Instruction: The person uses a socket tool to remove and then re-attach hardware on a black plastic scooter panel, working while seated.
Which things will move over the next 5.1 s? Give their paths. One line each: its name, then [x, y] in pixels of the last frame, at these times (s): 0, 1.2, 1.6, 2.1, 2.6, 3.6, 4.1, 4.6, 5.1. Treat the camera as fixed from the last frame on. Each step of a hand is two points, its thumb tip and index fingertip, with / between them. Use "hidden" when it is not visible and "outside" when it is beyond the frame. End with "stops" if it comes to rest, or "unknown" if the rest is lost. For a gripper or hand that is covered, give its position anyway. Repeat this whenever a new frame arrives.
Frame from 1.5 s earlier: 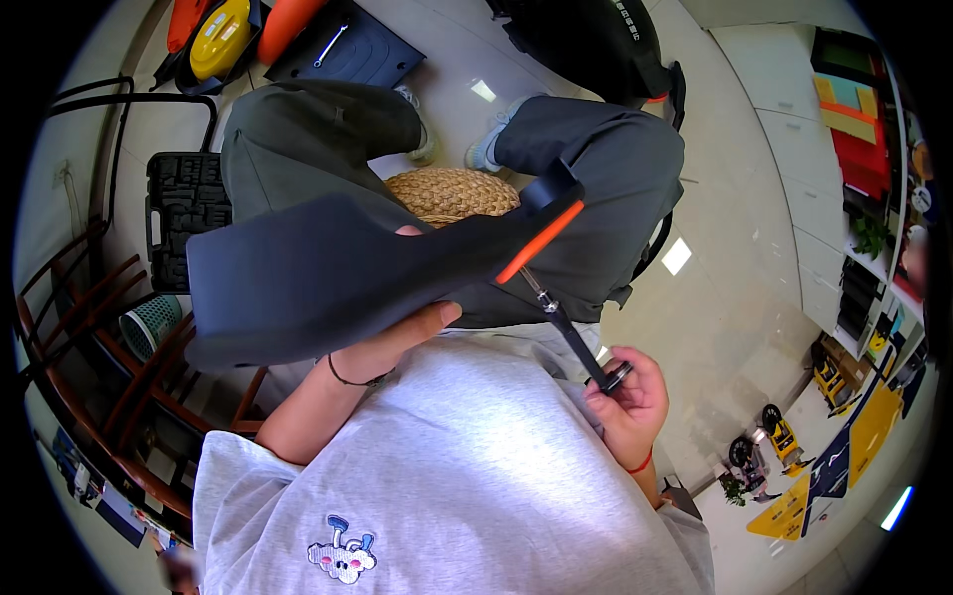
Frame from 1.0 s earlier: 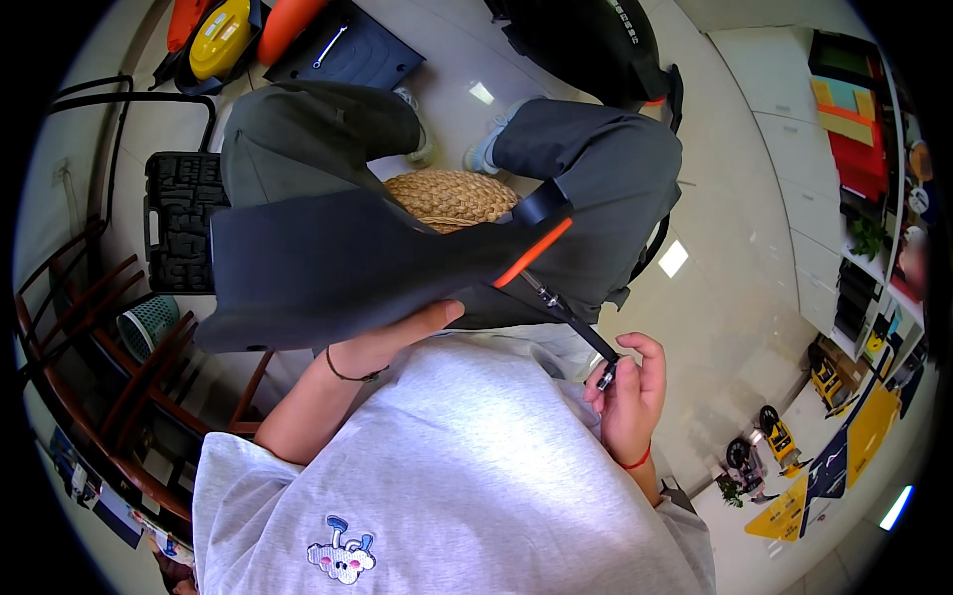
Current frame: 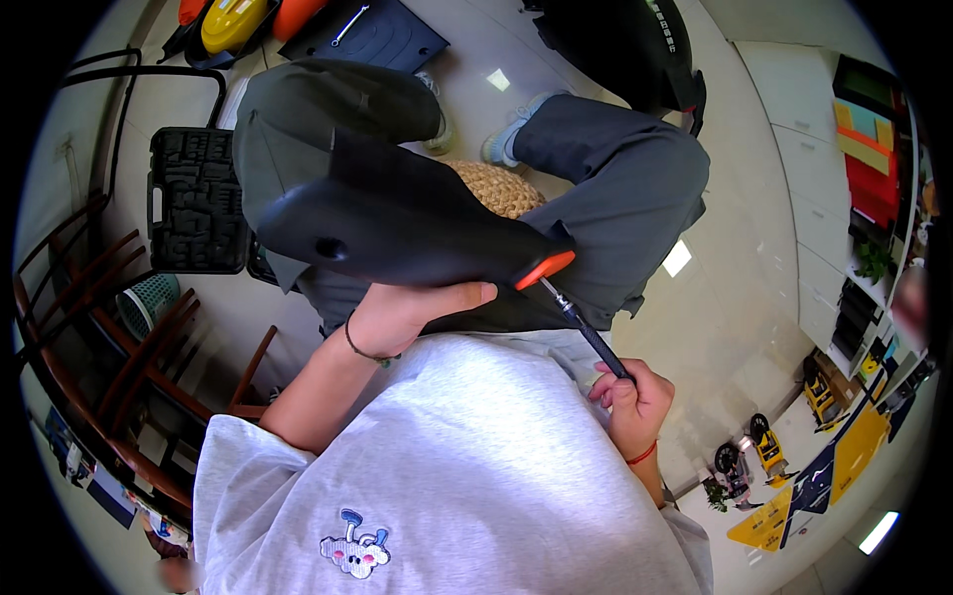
black plastic panel with orange reflector: [410, 226] outside outside [449, 16] [488, 30] [522, 16] [528, 4] stops
black-handled socket tool: [590, 333] [631, 130] [530, 48] [525, 74] [541, 91] [514, 111] [507, 108] [516, 82] [511, 75]
left hand: [487, 297]/[493, 261] outside outside [453, 25]/[473, 26] [498, 39]/[504, 39] [526, 30]/[534, 28] [532, 19]/[537, 14] [541, 15]/[540, 16] [539, 19]/[541, 22]
right hand: [613, 376]/[604, 369] [628, 152]/[627, 192] [525, 62]/[512, 63] [536, 57]/[515, 76] [533, 80]/[547, 81] [512, 112]/[511, 114] [505, 111]/[506, 108] [515, 84]/[516, 82] [510, 71]/[514, 73]

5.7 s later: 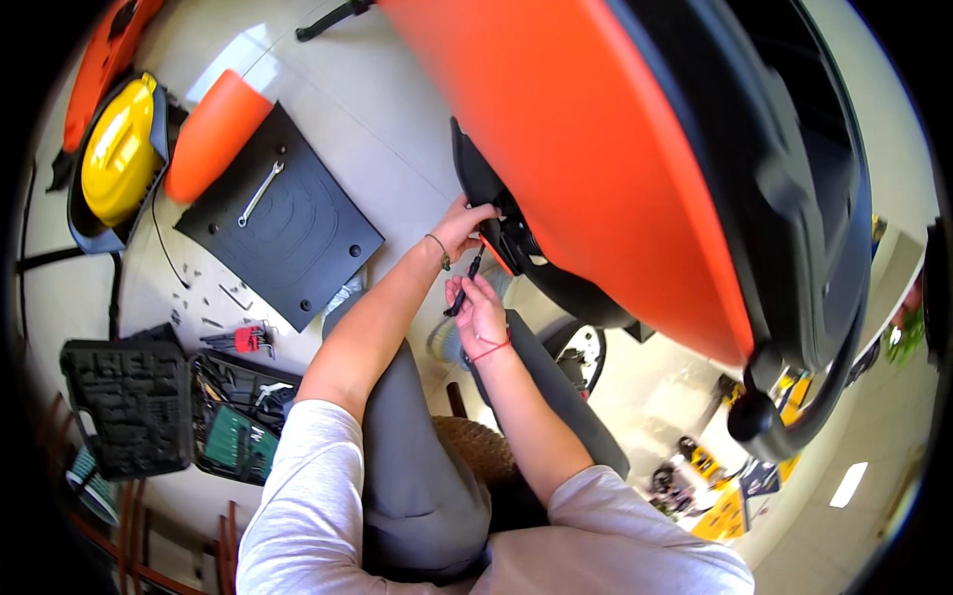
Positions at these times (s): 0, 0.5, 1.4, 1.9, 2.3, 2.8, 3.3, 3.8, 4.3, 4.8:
black plastic panel with orange reflector: [479, 186] [478, 190] [476, 197] [483, 194] [480, 182] [492, 178] [491, 177] [494, 175] [499, 172] [486, 191]
black-handled socket tool: [468, 280] [464, 288] [452, 271] [454, 263] [456, 271] [463, 272] hidden hidden hidden [458, 286]
left hand: [499, 211]/[491, 200] [476, 198]/[477, 198] [481, 194]/[480, 195] [502, 201]/[490, 196] [514, 203]/[500, 197] [522, 203]/[496, 213] [526, 205]/[495, 225] [527, 204]/[495, 224] [528, 203]/[501, 218] [511, 219]/[501, 213]
right hand: [466, 280]/[466, 274] [457, 275]/[456, 263] [454, 267]/[453, 257] [448, 270]/[452, 260] [455, 275]/[452, 266] [462, 283]/[455, 273] [460, 293]/[453, 282] [468, 286]/[459, 280] [474, 275]/[466, 270] [461, 285]/[457, 275]

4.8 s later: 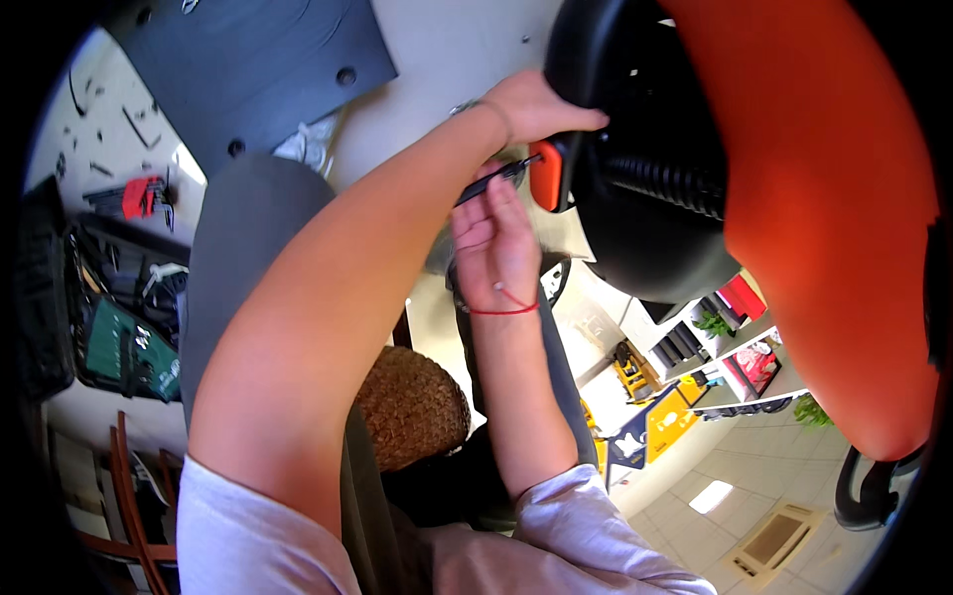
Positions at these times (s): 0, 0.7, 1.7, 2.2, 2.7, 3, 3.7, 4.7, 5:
black-handled socket tool: [493, 180] [469, 161] [453, 140] [435, 137] [418, 134] [438, 137] [488, 145] [490, 154] [495, 154]
left hand: [602, 127]/[569, 111] [569, 113]/[555, 99] [555, 83]/[543, 83] [539, 74]/[526, 86] [422, 114]/[413, 153] [423, 140]/[409, 146] [464, 164]/[439, 160] [468, 192]/[447, 164] [472, 163]/[454, 217]
right hand: [502, 182]/[494, 164] [483, 152]/[480, 146] [478, 130]/[474, 123] [485, 121]/[480, 113] [483, 120]/[475, 119] [488, 110]/[474, 105] [520, 120]/[498, 120] [521, 121]/[501, 124] [525, 120]/[508, 124]

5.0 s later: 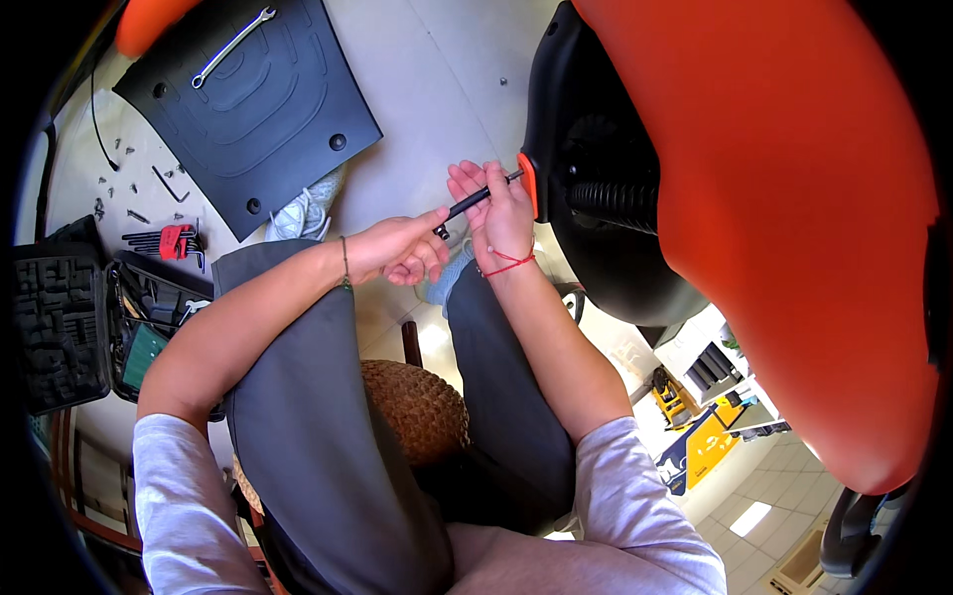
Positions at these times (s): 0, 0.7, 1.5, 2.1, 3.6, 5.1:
left hand: [449, 210]/[441, 259] [443, 210]/[437, 256] [460, 200]/[439, 235] [464, 215]/[434, 220] [434, 195]/[427, 233] [447, 197]/[423, 193]

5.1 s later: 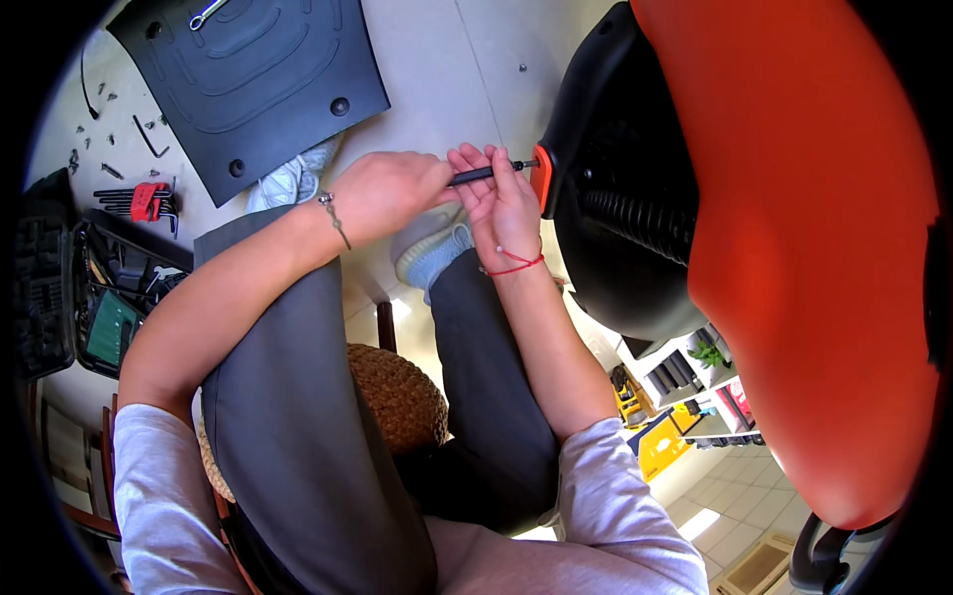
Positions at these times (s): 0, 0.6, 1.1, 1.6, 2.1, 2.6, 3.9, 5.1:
black-handled socket tool: [479, 174] [476, 171] [473, 167] [476, 166] [482, 162] [457, 174] [520, 175] [525, 145]
small metal screw: hidden hidden hidden hidden hidden hidden [525, 88] [513, 60]
left hand: [455, 180]/[428, 172] [453, 198]/[426, 199] [441, 151]/[435, 202] [448, 153]/[438, 199] [451, 143]/[445, 184] [414, 145]/[397, 147] [516, 84]/[520, 84] [507, 43]/[522, 56]
right hand: [508, 149]/[485, 150] [510, 151]/[486, 152] [515, 148]/[487, 148] [518, 148]/[491, 148] [520, 148]/[491, 145] [461, 150]/[445, 153] [525, 173]/[511, 158] [541, 139]/[505, 128]

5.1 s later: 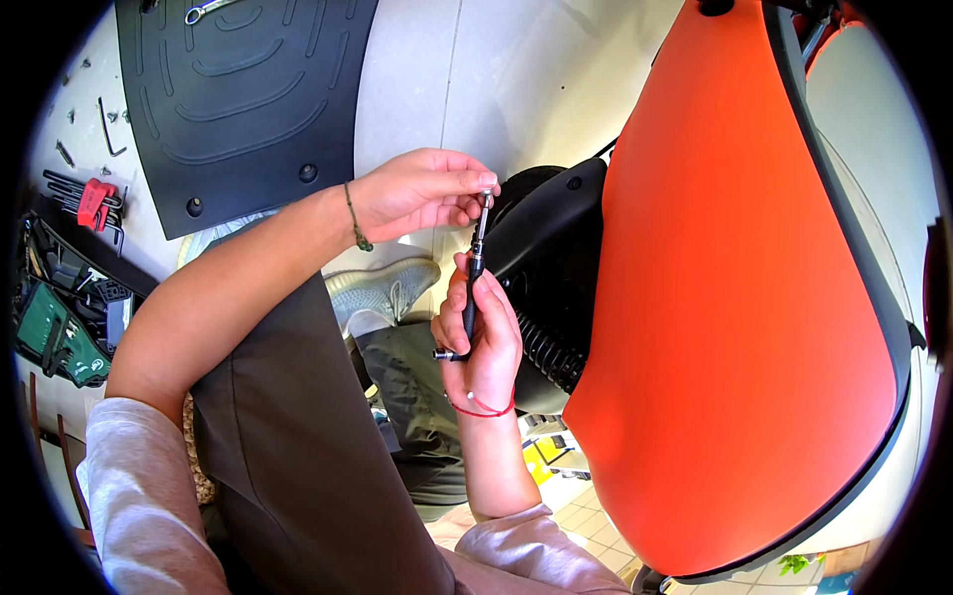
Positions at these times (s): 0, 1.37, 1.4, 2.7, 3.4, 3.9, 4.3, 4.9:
black-handled socket tool: [472, 283] [467, 191] [466, 190] hidden [498, 135] [506, 148] [514, 159] [509, 170]
small metal screw: [487, 195] hidden hidden hidden [574, 184] stops
left hand: [488, 180]/[495, 190] [563, 177]/[544, 191] [562, 177]/[544, 191] [527, 191]/[530, 189] [548, 175]/[536, 168] [562, 178]/[541, 165] [504, 130]/[465, 171] [487, 133]/[455, 180]
right hand: [487, 283]/[459, 259] [505, 191]/[492, 166] [504, 190]/[492, 165] [507, 184]/[510, 163] [530, 166]/[526, 148] [529, 167]/[521, 143] [542, 168]/[529, 145] [550, 166]/[522, 148]

